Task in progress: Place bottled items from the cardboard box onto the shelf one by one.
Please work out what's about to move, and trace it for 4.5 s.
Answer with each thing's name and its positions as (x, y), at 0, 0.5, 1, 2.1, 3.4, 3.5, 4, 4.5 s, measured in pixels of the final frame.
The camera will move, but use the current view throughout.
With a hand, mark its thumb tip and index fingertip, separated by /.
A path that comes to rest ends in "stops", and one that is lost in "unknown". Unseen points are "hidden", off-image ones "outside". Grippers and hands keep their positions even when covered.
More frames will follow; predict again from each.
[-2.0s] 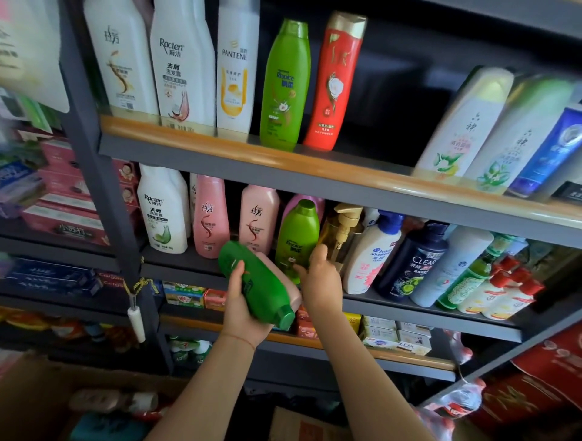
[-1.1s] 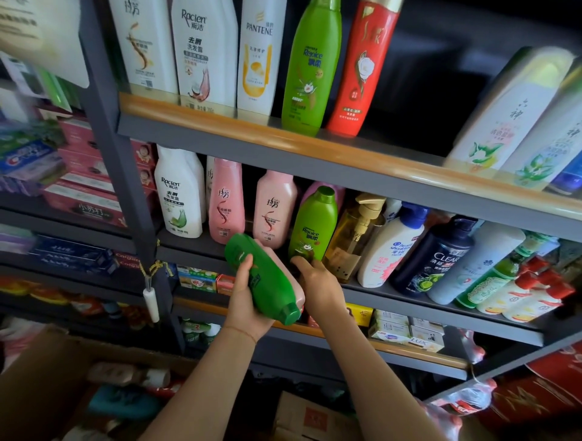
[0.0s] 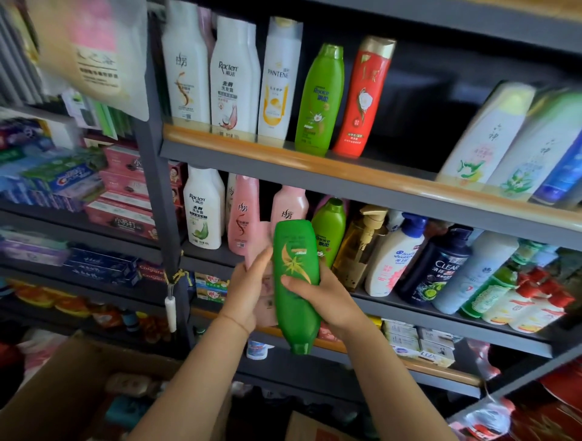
pale pink shampoo bottle: (261, 271) (254, 268) (264, 264) (330, 119) (379, 112) (379, 112) (383, 107) (383, 107)
large emerald green shampoo bottle: (296, 284) (294, 297) (311, 264) (399, 193) (412, 165) (411, 169) (378, 209) (321, 247)
left hand: (274, 243)/(278, 257) (247, 247)/(265, 246) (264, 240)/(267, 240) (358, 108)/(344, 85) (396, 97)/(378, 71) (394, 101)/(377, 71) (372, 229)/(367, 193) (325, 264)/(311, 238)
right hand: (281, 281)/(287, 264) (290, 277)/(277, 278) (297, 262)/(297, 254) (409, 162)/(403, 146) (418, 132)/(425, 124) (418, 136)/(424, 127) (379, 179)/(372, 172) (314, 260)/(330, 248)

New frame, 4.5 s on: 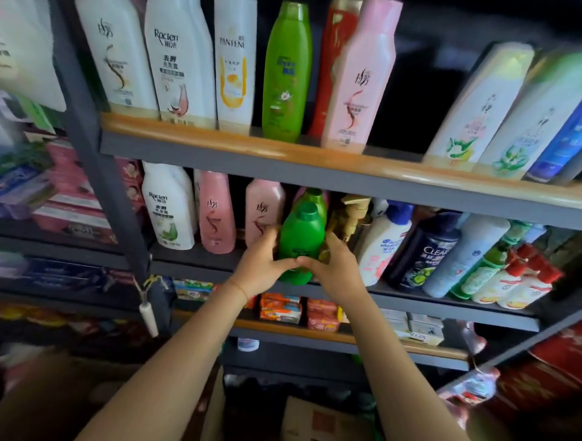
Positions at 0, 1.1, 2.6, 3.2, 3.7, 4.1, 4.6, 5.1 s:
pale pink shampoo bottle: (360, 80) (360, 80) (265, 35) (151, 30) (173, 24) (159, 14) (101, 21) (104, 32)
large emerald green shampoo bottle: (301, 243) (304, 230) (296, 228) stops
left hand: (307, 261)/(290, 232) (301, 256)/(287, 223) (196, 143)/(179, 104) (148, 139)/(138, 106) (150, 132)/(153, 110) (152, 131)/(154, 108) (126, 152)/(114, 106) (139, 146)/(113, 85)
right hand: (295, 257)/(312, 242) (299, 285)/(310, 249) (252, 63)/(273, 33) (133, 47)/(157, 26) (150, 38)/(178, 22) (136, 28)/(166, 15) (85, 42)/(114, 19) (105, 54)/outside

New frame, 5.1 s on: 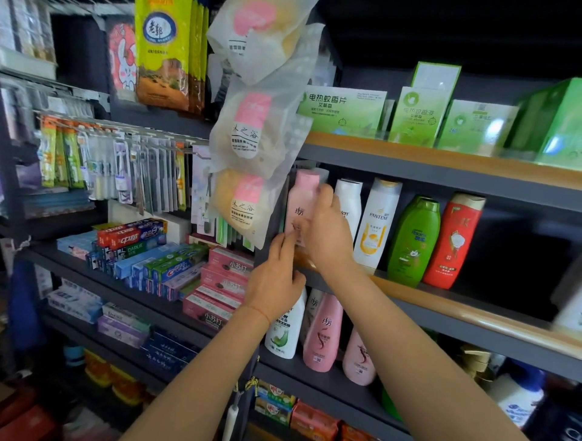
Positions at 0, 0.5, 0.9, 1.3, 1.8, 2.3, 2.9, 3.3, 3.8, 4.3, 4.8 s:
pale pink shampoo bottle: (302, 206) (294, 239) (294, 239) (294, 239) (294, 239) (294, 239) (294, 239) (294, 239) (299, 234) (304, 230) (310, 226)
white bottle with gold swirl: (305, 209) (305, 209) (305, 209) (305, 209) (305, 209) (223, 306) (208, 313) (276, 304) (368, 271) (378, 261) (376, 235)
left hand: (298, 272)/(294, 233) (301, 271)/(300, 242) (303, 269)/(302, 242) (301, 270)/(304, 240) (244, 294)/(245, 298) (236, 332)/(241, 300) (222, 308)/(215, 311) (280, 273)/(284, 283) (334, 287)/(317, 226) (349, 272)/(322, 262) (340, 271)/(322, 227)
right hand: (301, 218)/(320, 191) (321, 233)/(321, 234) (322, 249)/(322, 250) (318, 254)/(317, 256) (269, 293)/(270, 299) (249, 342)/(262, 352) (248, 334)/(256, 349) (263, 316)/(268, 290) (354, 278)/(363, 259) (363, 265)/(372, 250) (360, 242)/(370, 228)

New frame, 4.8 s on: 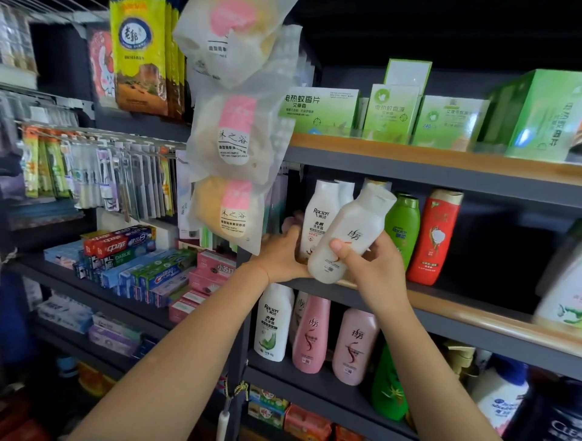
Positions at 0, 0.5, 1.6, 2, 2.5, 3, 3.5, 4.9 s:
white bottle with gold swirl: (351, 234) (297, 212) (284, 206) (287, 208) stops
left hand: (322, 271)/(304, 227) (282, 282)/(284, 254) (295, 266)/(291, 230) (292, 268)/(295, 245) (290, 277)/(293, 244) outside outside outside
right hand: (335, 242)/(346, 227) (283, 219)/(302, 206) (284, 209)/(300, 189) (291, 212)/(281, 188) (306, 226)/(301, 210) outside outside outside

